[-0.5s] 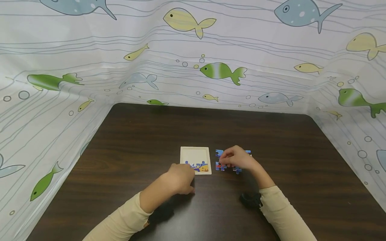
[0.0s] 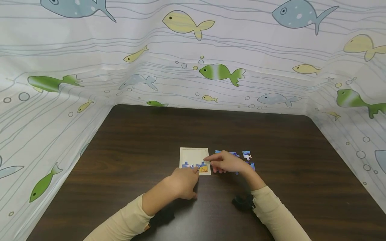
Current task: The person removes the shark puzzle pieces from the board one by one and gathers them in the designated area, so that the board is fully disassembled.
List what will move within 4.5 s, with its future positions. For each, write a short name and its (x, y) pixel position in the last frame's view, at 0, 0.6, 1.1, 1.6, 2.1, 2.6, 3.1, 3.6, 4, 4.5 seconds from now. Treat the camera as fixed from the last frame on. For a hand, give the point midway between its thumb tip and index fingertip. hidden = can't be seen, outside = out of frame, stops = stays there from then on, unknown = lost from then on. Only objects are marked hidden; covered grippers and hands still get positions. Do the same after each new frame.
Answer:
corner puzzle piece with orange fish: (203, 169) (204, 168) (204, 168) (204, 168) (205, 167) (224, 166) (248, 173) (253, 180) stops
right hand: (205, 163) (202, 164) (202, 163) (202, 166) (203, 164) (224, 163) (249, 172) (254, 179) (255, 179) (253, 176)

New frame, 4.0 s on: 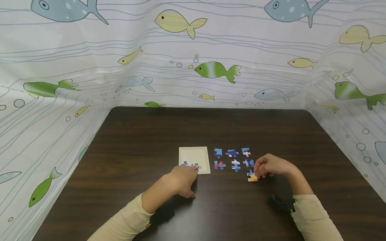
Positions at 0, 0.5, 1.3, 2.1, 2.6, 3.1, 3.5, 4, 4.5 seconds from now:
blue, white and yellow edge puzzle piece: (196, 167) (196, 167) (196, 167) (194, 168) (195, 169) (194, 168) (197, 168) (211, 168) (225, 176)
left hand: (192, 187) (191, 186) (189, 187) (185, 192) stops
right hand: (254, 176) (252, 172) (204, 160) (195, 166) (195, 168) (194, 168) (198, 166) (213, 167) (229, 173)

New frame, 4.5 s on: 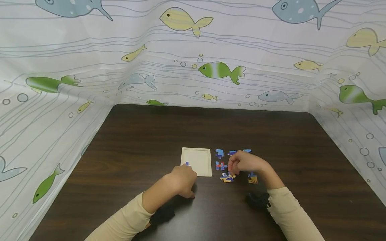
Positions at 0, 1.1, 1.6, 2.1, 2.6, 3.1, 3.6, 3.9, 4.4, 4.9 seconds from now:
blue, white and yellow edge puzzle piece: (227, 177) (240, 184) stops
blue and yellow corner puzzle piece: (187, 164) (187, 164) (187, 164) (187, 164) (187, 164) (189, 167) (188, 166) (188, 166) (213, 162) (224, 180)
right hand: (231, 174) (242, 176) (231, 167) (209, 163) (190, 163) (187, 165) (186, 167) (185, 167) (209, 159) (222, 176)

